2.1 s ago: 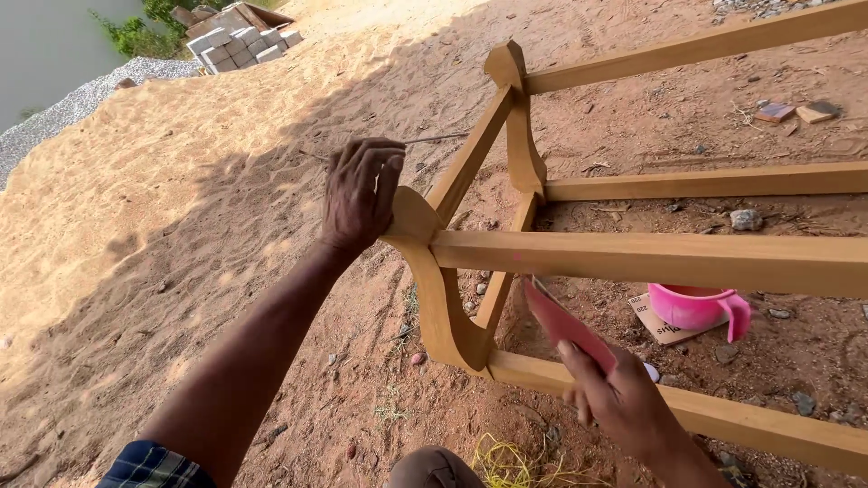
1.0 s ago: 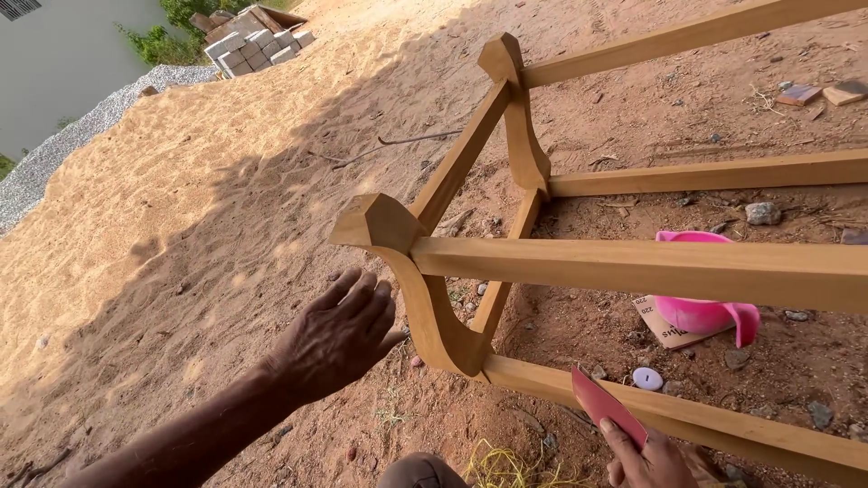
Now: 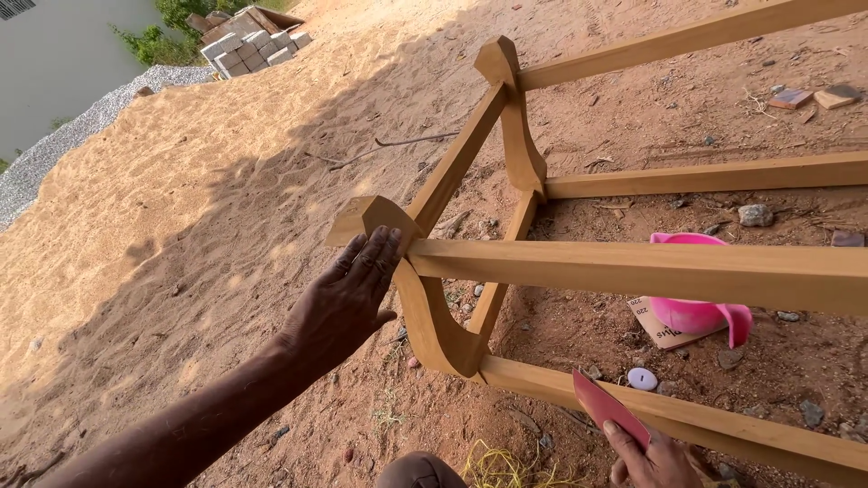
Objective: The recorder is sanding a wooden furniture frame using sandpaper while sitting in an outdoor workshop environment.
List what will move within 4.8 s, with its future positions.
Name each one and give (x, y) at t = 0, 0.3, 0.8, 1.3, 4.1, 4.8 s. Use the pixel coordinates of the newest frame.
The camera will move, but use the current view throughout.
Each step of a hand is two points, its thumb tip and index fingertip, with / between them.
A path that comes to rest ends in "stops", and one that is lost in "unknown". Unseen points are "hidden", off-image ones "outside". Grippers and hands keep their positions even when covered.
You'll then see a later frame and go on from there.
dark red sandpaper: (609, 409) (609, 408) (609, 414) (610, 414) hidden (599, 360)
left hand: (397, 317)/(392, 247) (403, 285)/(384, 208) (383, 277)/(362, 207) (361, 287)/(383, 241) (387, 252)/(344, 203) (415, 277)/(370, 225)

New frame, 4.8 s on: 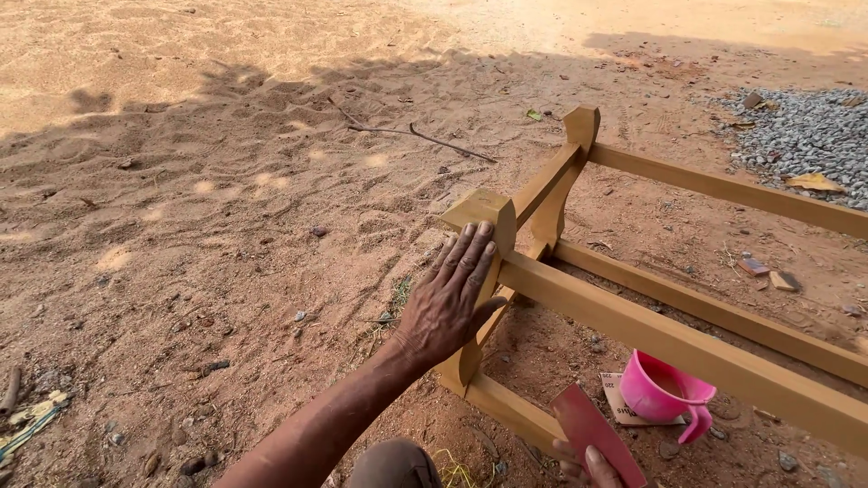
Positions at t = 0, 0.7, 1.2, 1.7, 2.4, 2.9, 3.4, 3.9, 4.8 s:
dark red sandpaper: (597, 434) (495, 234) (473, 251) (440, 230) (437, 237) (464, 244) (453, 235) (453, 239) (437, 239)
left hand: (504, 299)/(486, 235) (495, 259)/(449, 217) (497, 265)/(473, 222) (492, 253)/(491, 217) (510, 268)/(494, 224) (511, 271)/(483, 218) (501, 268)/(479, 218) (502, 267)/(478, 216) (510, 270)/(495, 233)
right hand: (600, 434)/(592, 411) (526, 261)/(512, 224) (490, 271)/(464, 234) (474, 244)/(445, 218) (470, 255)/(442, 226) (478, 263)/(454, 223) (474, 276)/(449, 226) (474, 266)/(447, 221) (466, 261)/(439, 223)

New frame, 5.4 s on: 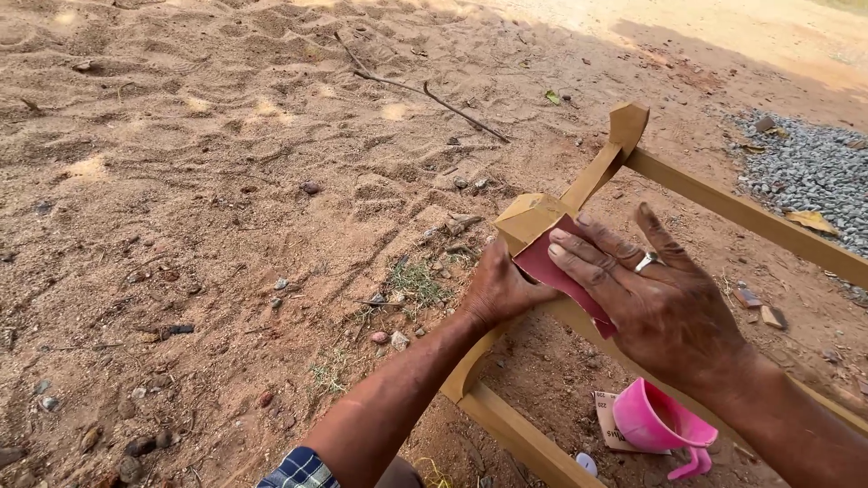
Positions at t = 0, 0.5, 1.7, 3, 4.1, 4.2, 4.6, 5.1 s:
dark red sandpaper: (556, 270) (529, 230) (556, 250) (513, 244) (509, 247) (520, 251) (557, 276) (522, 249)
left hand: (571, 290)/(542, 222) (565, 283)/(537, 233) (558, 276)/(530, 217) (562, 293)/(543, 226) (559, 292)/(541, 237) (560, 292)/(538, 233) (567, 291)/(536, 226) (567, 288)/(541, 229)
right hand: (570, 297)/(550, 249) (555, 266)/(531, 225) (556, 280)/(539, 227) (536, 288)/(515, 235) (523, 277)/(510, 237) (533, 286)/(518, 241) (573, 301)/(537, 257) (546, 295)/(527, 248)

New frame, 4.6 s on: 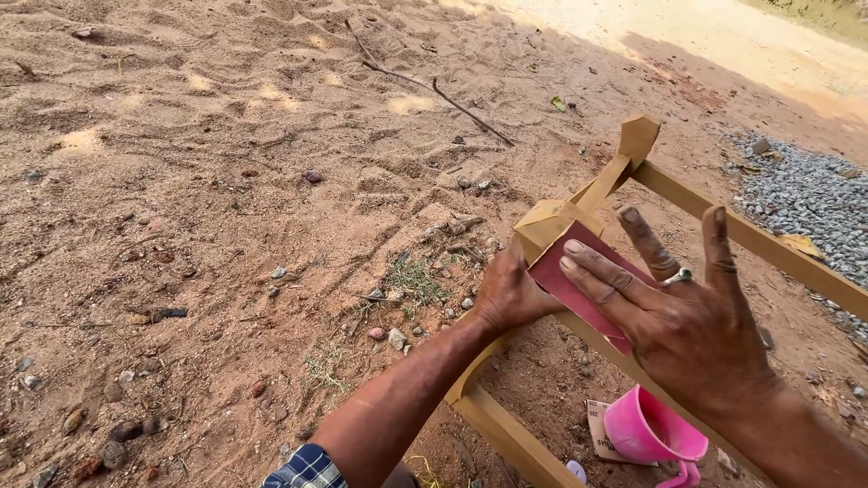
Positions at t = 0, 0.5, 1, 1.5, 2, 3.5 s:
dark red sandpaper: (580, 282) (550, 252) (564, 252) (600, 272) (553, 235) (527, 247)
left hand: (586, 297)/(556, 229) (583, 294)/(561, 233) (587, 295)/(563, 238) (586, 294)/(560, 230) (581, 298)/(553, 245) (577, 286)/(562, 248)
right hand: (596, 308)/(561, 262) (572, 300)/(555, 252) (567, 287)/(555, 242) (597, 311)/(586, 252) (576, 263)/(555, 226) (562, 271)/(526, 242)

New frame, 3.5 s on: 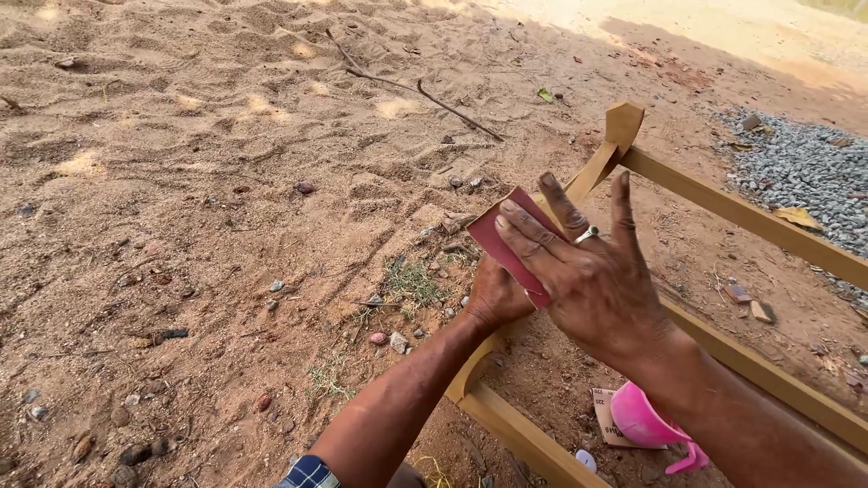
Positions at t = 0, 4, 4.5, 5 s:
dark red sandpaper: (510, 244) hidden (672, 351) (542, 200)
left hand: (564, 279)/(548, 242) (524, 230)/(486, 216) (573, 290)/(535, 232) (578, 287)/(538, 243)

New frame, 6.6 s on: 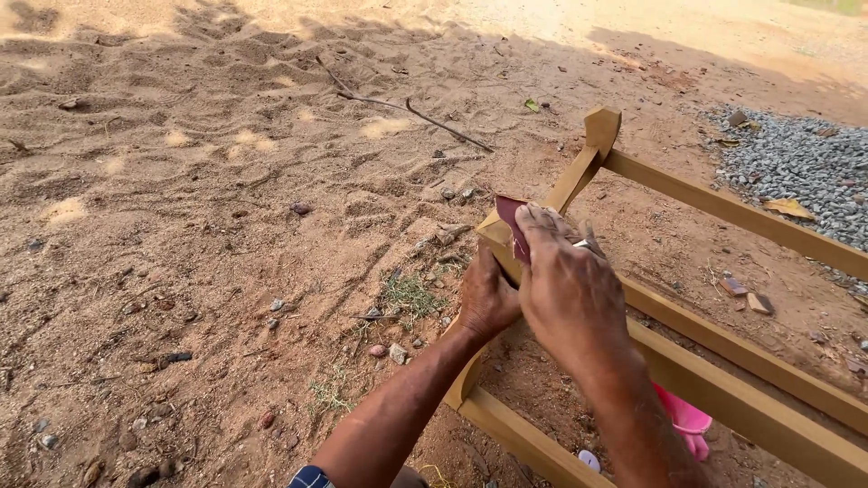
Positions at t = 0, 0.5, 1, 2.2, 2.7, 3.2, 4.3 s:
dark red sandpaper: (515, 226) (531, 200) (523, 225) (513, 199) (526, 209) (537, 223) (567, 228)
right hand: (531, 244)/(534, 208) (540, 232)/(545, 208) (535, 247)/(544, 204) (526, 223)/(527, 190) (537, 237)/(540, 208) (545, 235)/(547, 201) (578, 251)/(548, 213)

